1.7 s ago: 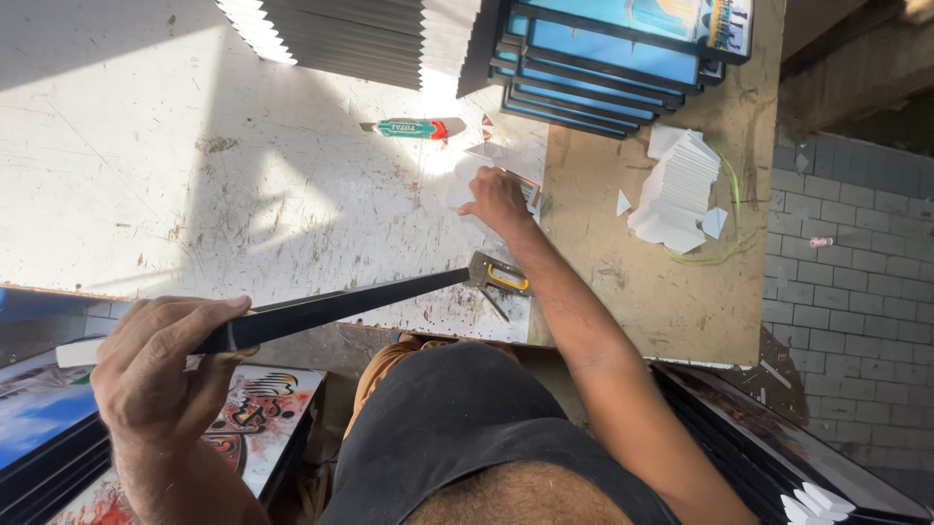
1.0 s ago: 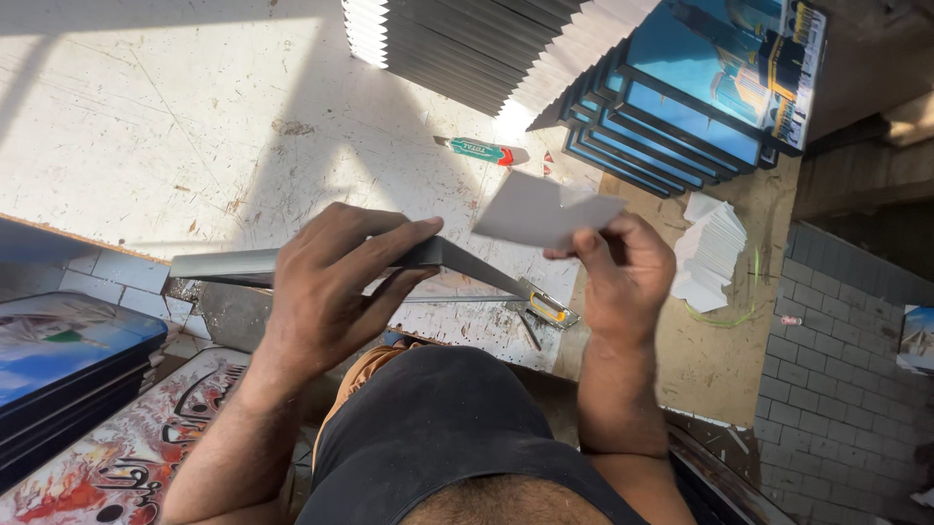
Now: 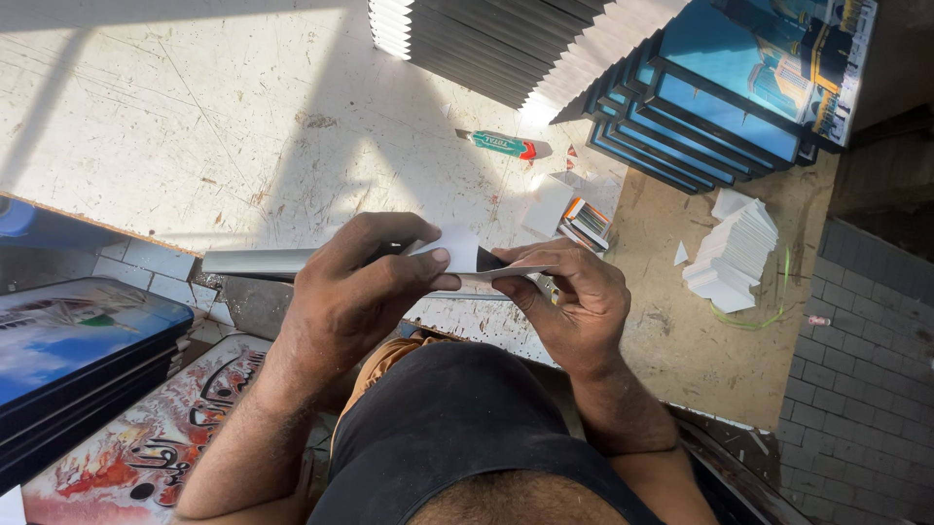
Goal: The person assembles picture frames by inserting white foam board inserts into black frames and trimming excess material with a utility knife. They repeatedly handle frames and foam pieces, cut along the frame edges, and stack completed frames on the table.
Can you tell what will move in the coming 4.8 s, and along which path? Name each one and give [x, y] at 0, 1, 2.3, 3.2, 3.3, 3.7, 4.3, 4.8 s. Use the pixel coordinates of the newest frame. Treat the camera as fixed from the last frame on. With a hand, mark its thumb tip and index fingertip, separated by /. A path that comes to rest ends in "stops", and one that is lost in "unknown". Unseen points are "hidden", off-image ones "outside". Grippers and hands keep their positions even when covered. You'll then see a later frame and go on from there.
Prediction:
black-framed picture of a green-domed mosque: [372, 265] [296, 247] [344, 227] [357, 230] [360, 228] [380, 291] [388, 272] [381, 270]
metal stapler with yellow label: hidden [547, 299] [488, 308] [540, 317] stops
white cardboard corner protector: [464, 255] [411, 269] [459, 297] [464, 298] [477, 284] [545, 270] hidden hidden
white cardboard corner protector: hidden hidden hidden [563, 220] [560, 219] [575, 211] [593, 252] [520, 277]
left hand: [450, 290]/[439, 266] [396, 298]/[392, 266] [465, 309]/[456, 301] [335, 343]/[341, 343] [340, 343]/[343, 336] [335, 334]/[315, 321] [503, 302]/[485, 237] [504, 287]/[459, 254]
right hand: [498, 287]/[512, 264] [528, 310]/[547, 287] [474, 317]/[498, 317] [546, 244]/[570, 224] [546, 242]/[563, 230] [569, 222]/[574, 223] [627, 289]/[639, 259] [544, 282]/[562, 264]

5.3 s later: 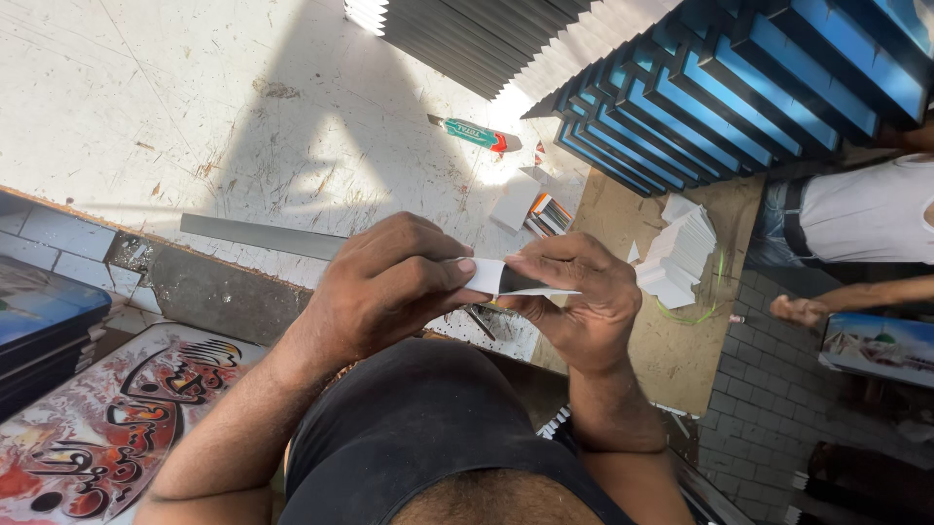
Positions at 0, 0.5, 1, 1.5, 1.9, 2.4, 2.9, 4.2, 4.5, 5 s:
black-framed picture of a green-domed mosque: [343, 251] [358, 233] [304, 217] [306, 221] [303, 224] [316, 217] [316, 212] [364, 211] [369, 211] [368, 225]
metal stapler with yellow label: [482, 318] [484, 309] [487, 300] [483, 302] [469, 292] [489, 285] [502, 282] stops
white cardboard corner protector: [493, 279] [495, 320] [440, 262] [435, 277] [436, 280] [445, 277] [436, 269] hidden hidden hidden
white cardboard corner protector: hidden hidden hidden hidden hidden hidden [530, 202] [435, 217] [419, 227] [388, 236]
left hand: [479, 300]/[457, 275] [477, 338]/[501, 296] [441, 278]/[428, 268] [436, 295]/[429, 283] [437, 294]/[428, 284] [444, 291]/[438, 276] [237, 295]/[238, 292] [445, 251]/[425, 164] [439, 229]/[406, 183] [422, 250]/[403, 220]
right hand: [502, 305]/[519, 269] [489, 278]/[492, 308] [459, 330]/[478, 299] [464, 315]/[485, 315] [449, 305]/[469, 306] [450, 298]/[475, 303] [487, 270]/[512, 271] [490, 232]/[518, 207] [476, 236]/[496, 212] [456, 260]/[478, 221]

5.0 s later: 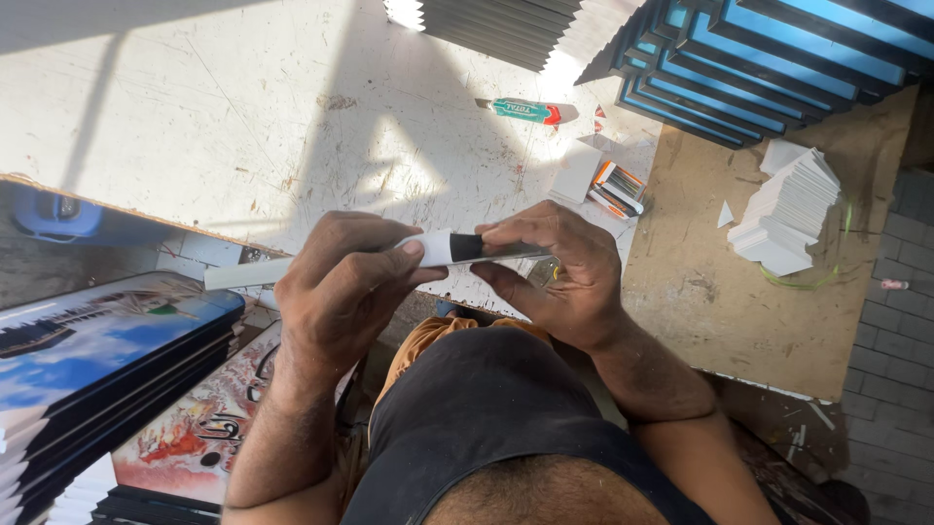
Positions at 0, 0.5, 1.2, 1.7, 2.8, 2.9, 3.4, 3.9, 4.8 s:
black-framed picture of a green-domed mosque: [387, 260] [352, 263] [382, 219] [387, 207] [395, 216] [398, 217] [413, 218] [430, 298] [458, 269]
metal stapler with yellow label: [544, 273] [553, 274] [562, 275] [552, 279] [530, 282] [541, 284] [599, 305] stops
white cardboard corner protector: hidden hidden [298, 153] [295, 156] [301, 165] [302, 164] [321, 152] [293, 294] [304, 255]
white cardboard corner protector: hidden hidden [420, 104] [414, 100] [420, 107] [423, 106] [449, 107] [442, 257] [451, 242]
white cardboard corner protector: [438, 249] [456, 296] [481, 267] [492, 278] [506, 272] [506, 269] [524, 268] [605, 277] [633, 272]
white cardboard corner protector: hidden hidden hidden hidden hidden hidden [620, 186] [616, 175] [635, 165]
left hand: [443, 275]/[415, 252] [459, 318]/[463, 262] [486, 280]/[475, 266] [502, 281]/[491, 274] [508, 288]/[499, 272] [494, 294]/[485, 265] [394, 331]/[396, 322] [396, 343]/[395, 327] [451, 294]/[446, 264]
right hand: [482, 279]/[496, 240] [457, 256]/[461, 290] [537, 299]/[562, 266] [544, 288]/[566, 283] [521, 291]/[546, 289] [532, 293]/[560, 294] [599, 220]/[628, 199] [630, 173]/[632, 176] [638, 173]/[641, 159]

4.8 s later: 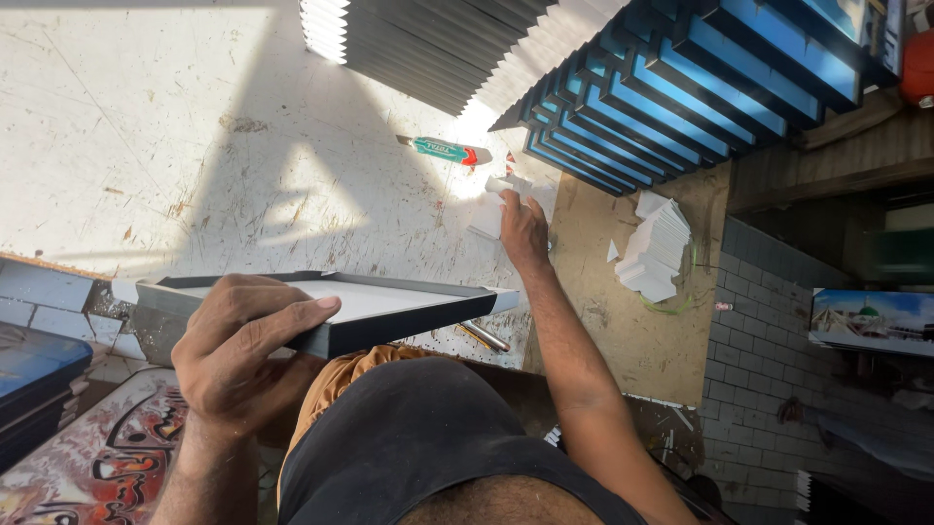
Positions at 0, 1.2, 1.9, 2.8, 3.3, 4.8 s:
black-framed picture of a green-domed mosque: [336, 303] [318, 273] [281, 272] [296, 258] [296, 265] [308, 263]
metal stapler with yellow label: [485, 335] [485, 335] [485, 335] [472, 315] [443, 301] [479, 292]
white cardboard corner protector: [128, 292] [133, 280] [122, 246] [224, 372] [223, 382] [229, 365]
white cardboard corner protector: [327, 274] hidden hidden [169, 225] [169, 234] [177, 228]
white cardboard corner protector: [504, 300] hidden hidden [375, 164] stops
white cardboard corner protector: [499, 201] [412, 288] [419, 306] [424, 279] [425, 293] [433, 279]
left hand: [327, 331]/[323, 299] [401, 299]/[363, 296] [402, 335]/[413, 276] [430, 296]/[424, 287] [432, 304]/[421, 298] [344, 325]/[357, 297]
right hand: [502, 209]/[504, 197] [457, 289]/[471, 271] [405, 269]/[411, 298] [471, 324]/[487, 320] [442, 312]/[462, 313] [470, 305]/[494, 300]

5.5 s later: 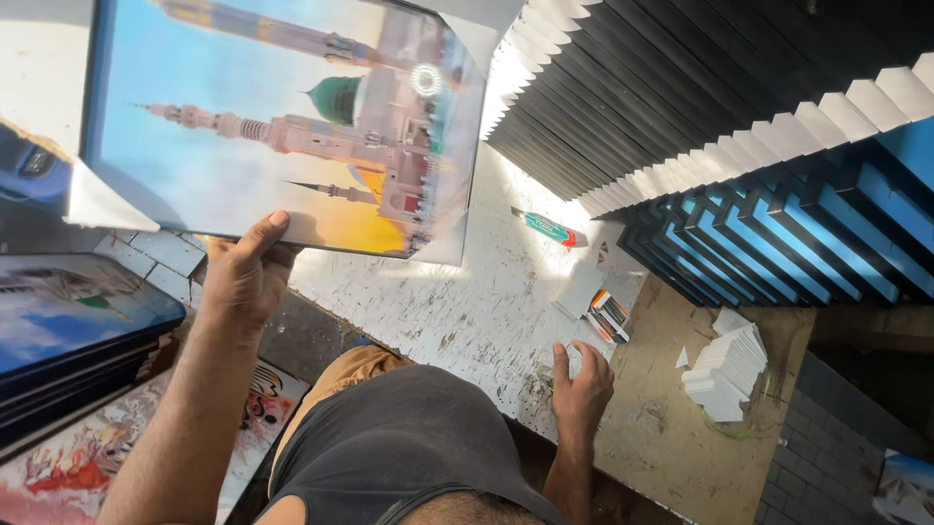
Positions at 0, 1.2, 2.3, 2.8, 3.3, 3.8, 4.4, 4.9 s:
black-framed picture of a green-domed mosque: [277, 124] [441, 26] [235, 48] [268, 35] stops
black-framed picture of a clock tower: hidden hidden hidden hidden hidden hidden [782, 347] [492, 270]
white cardboard corner protector: [444, 245] [503, 286] [364, 103] [365, 78] stops
white cardboard corner protector: [474, 39] [755, 94] hidden hidden hidden hidden hidden hidden
white cardboard corner protector: [99, 204] outside [155, 111] [177, 80] stops
white cardboard corner protector: hidden hidden hidden hidden [651, 275] [651, 275] [651, 275] [584, 261]
left hand: [277, 212]/[259, 180] outside [132, 48]/[148, 65] [169, 144]/[149, 143] [347, 232]/[338, 225] [370, 259]/[360, 250] [405, 220]/[398, 206] [400, 151]/[401, 166]
right hand: [556, 347]/[576, 341] [523, 279]/[528, 247] [416, 283]/[436, 268] [517, 312]/[528, 309] [848, 303]/[857, 303] outside [812, 478]/[781, 451] [560, 377]/[558, 364]

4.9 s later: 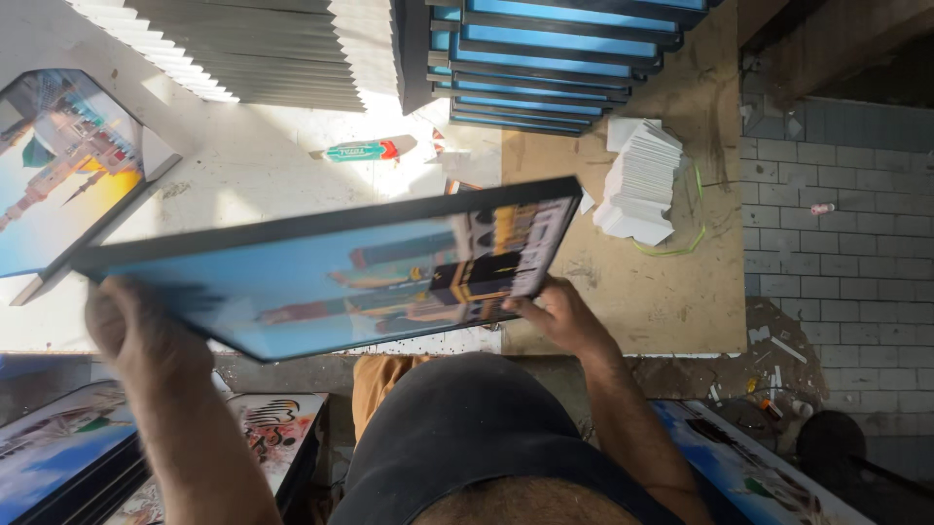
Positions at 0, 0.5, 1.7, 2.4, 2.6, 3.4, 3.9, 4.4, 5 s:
black-framed picture of a clock tower: [343, 277] [257, 365] [161, 373] [180, 360] [179, 361] [220, 333] [253, 300] [269, 307] [277, 306]
metal stapler with yellow label: [467, 310] [467, 310] [467, 310] [467, 310] [467, 310] [467, 310] [442, 289] [439, 299] [434, 300]
white cardboard corner protector: [428, 198] [407, 204] [240, 323] [150, 365] [136, 363] [165, 325] [352, 306] [373, 317] [375, 317]
left hand: [112, 272]/[151, 269] [185, 401]/[135, 376] [268, 345]/[200, 302] [265, 348]/[215, 347] [270, 358]/[241, 335] [199, 342]/[167, 311] [397, 312]/[387, 309] [415, 314]/[404, 310] [421, 312]/[411, 309]
right hand: [506, 309]/[505, 291] [420, 240]/[422, 198] [360, 286]/[365, 257] [331, 316]/[324, 293] [324, 336]/[317, 304] [365, 246]/[382, 250] [442, 307]/[469, 296] [441, 310]/[465, 296] [431, 313]/[459, 302]

